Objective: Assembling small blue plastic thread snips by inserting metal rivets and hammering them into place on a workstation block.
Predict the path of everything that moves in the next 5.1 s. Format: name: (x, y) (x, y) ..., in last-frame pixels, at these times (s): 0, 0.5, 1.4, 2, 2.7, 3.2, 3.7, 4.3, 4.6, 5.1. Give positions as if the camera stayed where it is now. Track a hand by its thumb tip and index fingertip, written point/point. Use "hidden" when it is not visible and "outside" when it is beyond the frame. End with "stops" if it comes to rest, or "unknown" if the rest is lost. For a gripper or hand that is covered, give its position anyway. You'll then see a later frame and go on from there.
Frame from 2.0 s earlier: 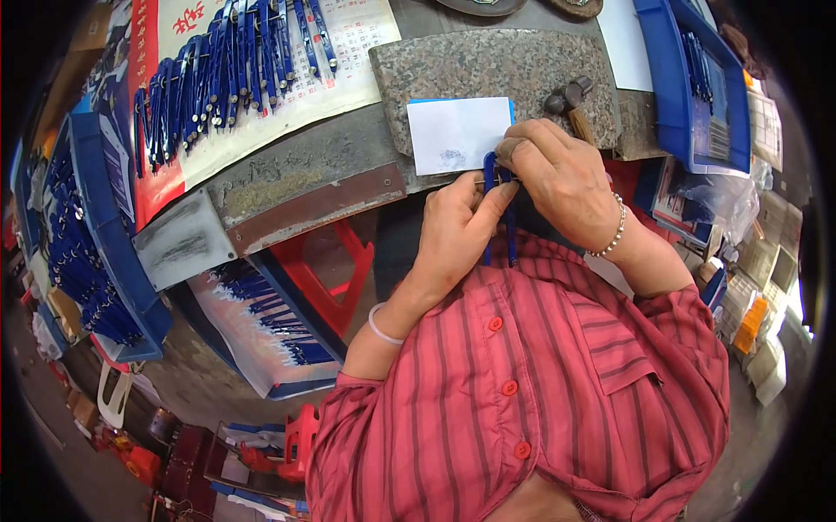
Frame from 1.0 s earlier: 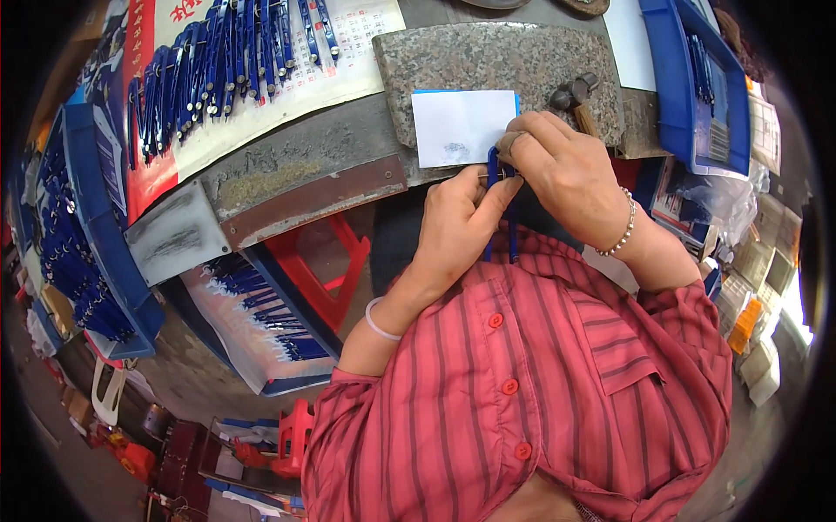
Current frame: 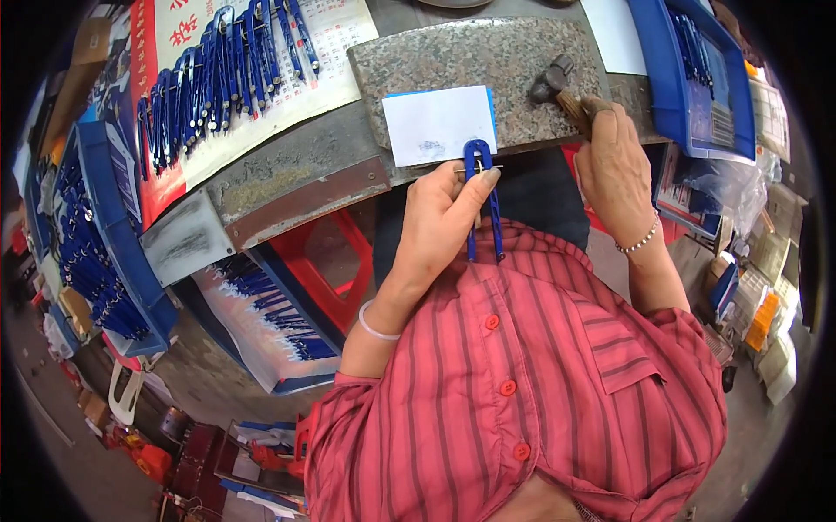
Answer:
blue plastic thread snips: (482, 193) (481, 193) (480, 189) (493, 205) (241, 165) (157, 118) hidden hidden hidden hidden
hammer with wooden handle: (573, 111) (600, 197) (533, 161) (577, 112) stops
left hand: (494, 172)/(483, 190) (492, 173)/(481, 191) (491, 172)/(484, 189) (505, 197)/(495, 190) (238, 145)/(243, 135) (160, 112)/(156, 99) (114, 160)/(110, 157) (121, 291)/(109, 284) (119, 284)/(103, 274) (112, 294)/(104, 295)
right hand: (594, 144)/(590, 107) (559, 210)/(540, 157) (540, 204)/(542, 144) (519, 168)/(510, 133) (532, 101)/(523, 87) (520, 121)/(516, 115) (525, 111)/(520, 104) (527, 102)/(520, 94) (523, 101)/(514, 92) (517, 104)/(512, 93)

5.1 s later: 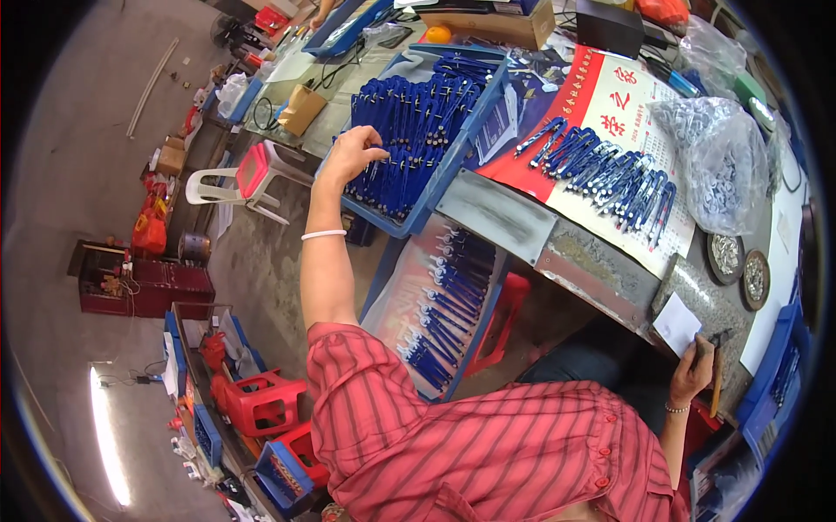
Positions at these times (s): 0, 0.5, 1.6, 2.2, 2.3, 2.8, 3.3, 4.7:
blue plastic thread snips: hidden (351, 152) (653, 376) (659, 373) (660, 374) (656, 372) stops
left hand: (383, 154)/(374, 144) (359, 136)/(354, 133) (662, 374)/(664, 365) (664, 374)/(667, 368) (664, 375)/(667, 369) (658, 375)/(660, 371) (657, 377)/(659, 370) (661, 369)/(657, 366)
right hand: (695, 345)/(698, 338) (694, 344)/(696, 338) (644, 398)/(648, 391) (654, 386)/(652, 383) (654, 385)/(653, 382) (652, 385)/(653, 383) (652, 389)/(652, 385) (649, 386)/(649, 390)

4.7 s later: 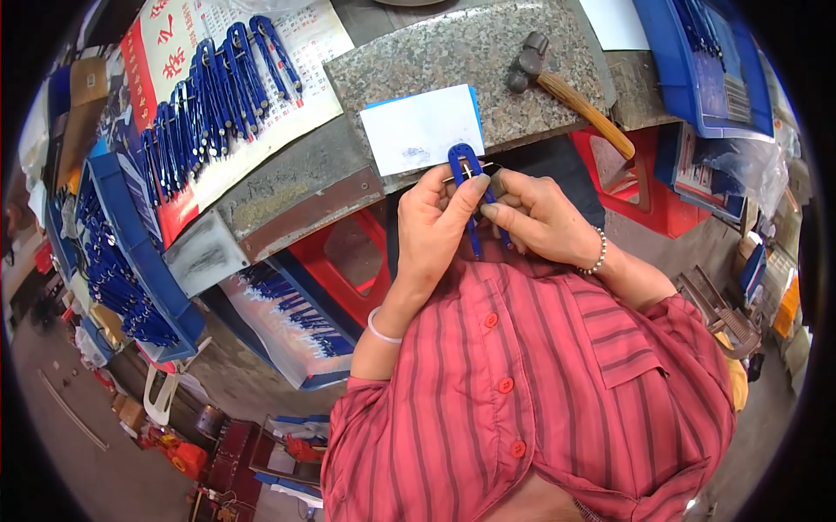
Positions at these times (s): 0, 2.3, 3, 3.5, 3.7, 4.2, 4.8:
right hand: (488, 210)/(497, 210) (485, 212)/(495, 213) (481, 210)/(497, 221) (556, 119)/(557, 106) outside outside outside

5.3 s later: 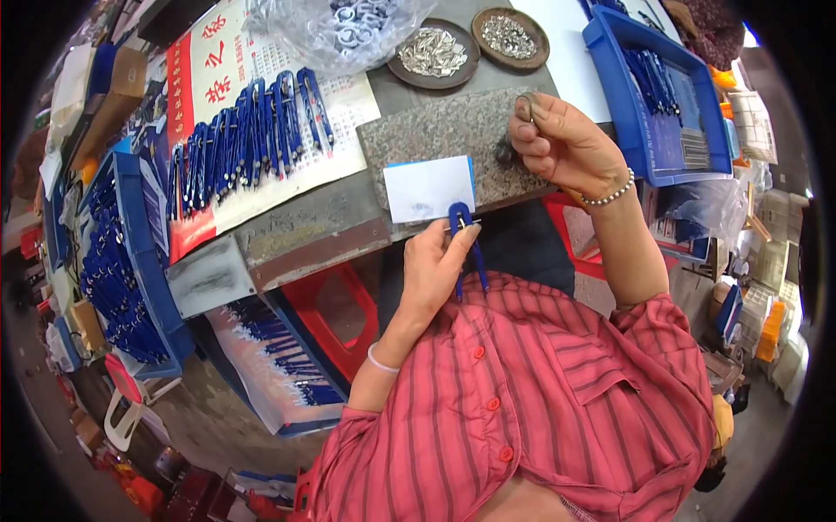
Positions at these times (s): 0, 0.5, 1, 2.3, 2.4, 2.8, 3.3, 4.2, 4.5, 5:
small metal rivet: (530, 106) (511, 147) (502, 161) hidden hidden hidden hidden hidden hidden hidden
right hand: (535, 109)/(519, 109) (513, 156)/(495, 155) (503, 170)/(493, 168) (468, 213)/(470, 203) (468, 213)/(470, 203) (470, 213)/(468, 201) (470, 211)/(470, 201) (467, 211)/(467, 202) stops

